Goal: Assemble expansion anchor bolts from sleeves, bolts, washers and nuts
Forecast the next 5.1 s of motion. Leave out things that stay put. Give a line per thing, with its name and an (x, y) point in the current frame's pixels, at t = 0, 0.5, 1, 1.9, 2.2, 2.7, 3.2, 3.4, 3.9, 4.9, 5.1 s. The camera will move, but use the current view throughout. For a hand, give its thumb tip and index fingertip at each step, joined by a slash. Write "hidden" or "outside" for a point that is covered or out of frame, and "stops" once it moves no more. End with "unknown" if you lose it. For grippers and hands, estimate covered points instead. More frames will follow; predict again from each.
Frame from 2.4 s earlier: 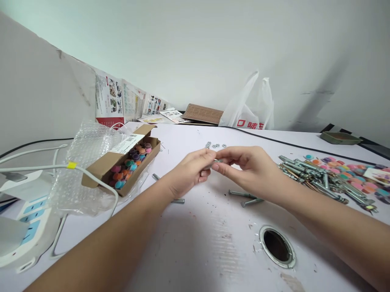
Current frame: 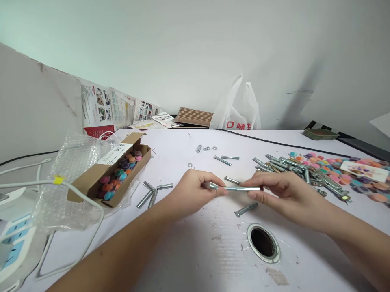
metal anchor sleeve: (210, 186) (200, 182) (198, 185) (193, 192) stops
metal anchor sleeve: (229, 189) (213, 182) (205, 183) (204, 178) stops
steel bolt: (247, 189) (215, 182) (208, 182) (206, 178) stops
metal anchor sleeve: (165, 187) (165, 187) (165, 187) (167, 189) (183, 192) (220, 197) (228, 189) (218, 189) (219, 181) (222, 189) (220, 190)
steel bolt: (246, 209) (246, 209) (236, 208) (226, 200) (227, 196) (239, 186) (248, 180) (275, 164) (240, 194) (239, 187) (224, 190)
left hand: (231, 192)/(226, 193) (204, 186)/(207, 190) (195, 188)/(194, 188) (164, 193)/(164, 189) (191, 180)/(190, 181) (222, 203)/(221, 203) (223, 194)/(229, 201) (218, 193)/(219, 202) (219, 176)/(230, 182) (232, 196)/(221, 193) (234, 193)/(223, 193)
right hand: (248, 197)/(237, 189) (239, 202)/(233, 184) (239, 209)/(242, 212) (224, 202)/(225, 203) (228, 191)/(230, 194) (244, 179)/(241, 185) (251, 179)/(247, 180) (277, 165)/(275, 166) (248, 204)/(248, 200) (243, 195)/(238, 186) (236, 200)/(225, 199)

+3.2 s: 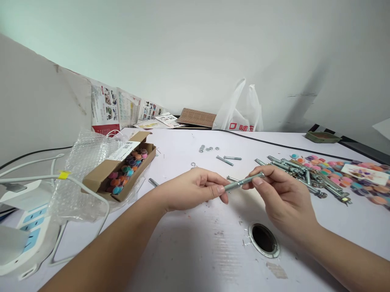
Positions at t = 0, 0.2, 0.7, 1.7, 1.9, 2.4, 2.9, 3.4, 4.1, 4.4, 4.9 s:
metal anchor sleeve: (231, 186) (221, 187) (223, 179) (226, 186) (224, 187) (210, 191) stops
steel bolt: (250, 178) (276, 163) (243, 190) (242, 184) (227, 187) (212, 191) (209, 188) stops
metal anchor sleeve: (159, 194) (159, 194) (159, 194) (159, 194) (159, 194) (159, 194) (159, 194) (189, 169) (210, 173) (215, 178) (213, 182)
steel bolt: (234, 180) (234, 180) (234, 180) (234, 180) (235, 180) (237, 179) (242, 178) (230, 174) (232, 187) (241, 173) (232, 181)
left hand: (226, 190)/(232, 197) (221, 189)/(222, 198) (222, 174)/(233, 180) (235, 192)/(224, 190) (236, 190)/(226, 191) (213, 192)/(205, 196) (164, 184)/(155, 184) (192, 172)/(186, 180) (215, 169)/(217, 178) (214, 177)/(218, 188) (213, 177)/(218, 190)
right hand: (253, 177)/(249, 178) (278, 165)/(276, 166) (249, 200)/(250, 196) (245, 192)/(240, 183) (238, 197)/(227, 196) (235, 182)/(232, 179) (239, 174)/(243, 182) (231, 172)/(229, 172) (237, 194)/(238, 189) (246, 177)/(243, 172) (236, 189)/(232, 180)

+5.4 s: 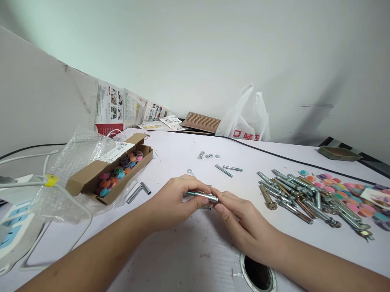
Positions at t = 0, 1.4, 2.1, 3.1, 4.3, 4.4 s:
metal anchor sleeve: (202, 195) (202, 204) stops
steel bolt: (206, 195) (200, 205) stops
metal anchor sleeve: (146, 188) (152, 185) (197, 177) (210, 211) (181, 185) (181, 185)
steel bolt: (224, 170) (223, 176) (224, 199) (220, 215) (179, 186) (179, 186)
steel bolt: (233, 168) (233, 168) (233, 168) (233, 168) (226, 166) (218, 187)
left hand: (209, 199)/(218, 196) (153, 188)/(157, 188) (196, 173)/(194, 171) (217, 216)/(218, 219) (132, 196)/(136, 192) (130, 197)/(136, 197)
right hand: (217, 207)/(203, 204) (222, 178)/(217, 186) (217, 204)/(214, 194) (233, 192)/(221, 175) (224, 171)/(221, 161) (218, 176)/(214, 174)

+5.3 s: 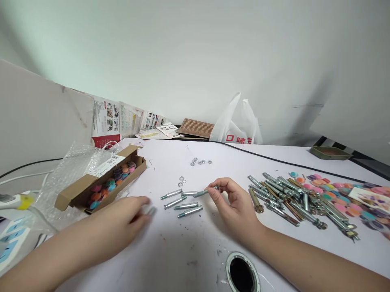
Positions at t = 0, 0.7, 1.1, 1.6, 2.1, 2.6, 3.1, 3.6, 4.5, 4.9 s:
metal anchor sleeve: hidden (187, 184) (189, 187) (187, 189) (191, 191) (161, 174) (166, 173) (167, 175) stops
steel bolt: (205, 191) (211, 191) (210, 194) (201, 202) (193, 198) (168, 171) (174, 170) stops
small metal washer: (180, 184) (180, 184) (180, 184) (180, 184) (180, 184) (180, 184) (177, 177) (173, 169) (173, 172) (174, 173)
small metal washer: (184, 181) (184, 181) (184, 181) (184, 181) (184, 181) (184, 181) (184, 181) (184, 181) (179, 178) (173, 170)
right hand: (210, 190)/(209, 188) (217, 191)/(217, 187) (217, 199)/(216, 192) (213, 214)/(205, 212) (203, 215)/(198, 202) (197, 190)/(196, 190) (180, 185)/(183, 187) (173, 167)/(180, 174) (180, 178)/(187, 181) (169, 168)/(179, 173)

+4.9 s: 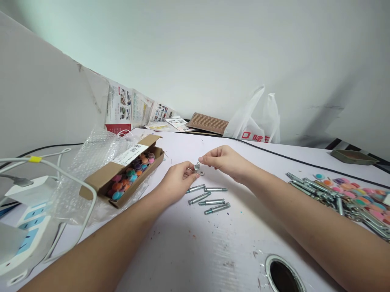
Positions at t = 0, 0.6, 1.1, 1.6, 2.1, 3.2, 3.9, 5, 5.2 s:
small metal washer: (197, 167) (194, 164) (198, 165) hidden hidden (205, 174) (208, 166) (205, 163) (202, 158)
small metal washer: (199, 163) (194, 163) (198, 164) hidden hidden (207, 174) (209, 165) (206, 162) (203, 158)
small hex nut: hidden hidden (208, 162) (198, 163) (205, 167) (209, 174) (211, 166) (208, 162) (204, 158)
left hand: (201, 174)/(195, 175) (199, 173)/(201, 173) (202, 174)/(201, 176) (202, 174)/(197, 179) (200, 174)/(195, 182) (196, 174)/(201, 172) (198, 169)/(201, 166) (195, 167)/(197, 163) (195, 166)/(196, 162)
right hand: (197, 161)/(205, 167) (208, 161)/(209, 160) (207, 161)/(209, 162) (200, 162)/(195, 161) (202, 163)/(214, 171) (210, 167)/(213, 177) (209, 163)/(213, 174) (219, 158)/(214, 181) (221, 156)/(222, 184)

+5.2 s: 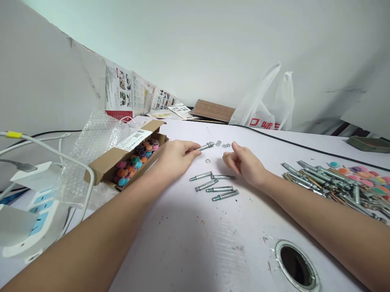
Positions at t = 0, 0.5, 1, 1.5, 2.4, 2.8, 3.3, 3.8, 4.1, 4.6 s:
metal anchor sleeve: (222, 177) (222, 177) (222, 177) (222, 177) (204, 161) (197, 156) (199, 155) stops
steel bolt: (224, 177) (224, 177) (224, 177) (224, 177) (204, 158) (197, 151) (199, 152) (200, 153) stops
metal anchor sleeve: (203, 148) (208, 153) (242, 159) (270, 164) (268, 163) (268, 162) (268, 162) (268, 162) hidden hidden
steel bolt: (205, 147) (210, 152) (243, 158) (268, 163) (269, 162) (269, 162) (269, 162) (269, 162) hidden hidden
small metal washer: (208, 145) (214, 151) hidden hidden hidden hidden hidden hidden hidden hidden
small metal washer: (210, 144) (215, 151) hidden hidden hidden hidden hidden hidden hidden hidden
small metal washer: (208, 161) (208, 161) (208, 161) (208, 161) (208, 161) (205, 161) (199, 148) (200, 153) stops
small hex nut: (211, 144) (217, 151) hidden hidden hidden hidden hidden hidden hidden hidden
small hex nut: hidden hidden (236, 146) (236, 146) (236, 146) (236, 146) (236, 146) (236, 146) (235, 147) (203, 150)
left hand: (201, 153)/(203, 149) (204, 157)/(206, 153) (212, 164)/(212, 154) (198, 163)/(200, 158) (207, 156)/(210, 149) (202, 159)/(202, 158) (203, 161)/(202, 162) (202, 161)/(201, 162) stops
right hand: (231, 142)/(230, 172) (220, 150)/(216, 155) unknown

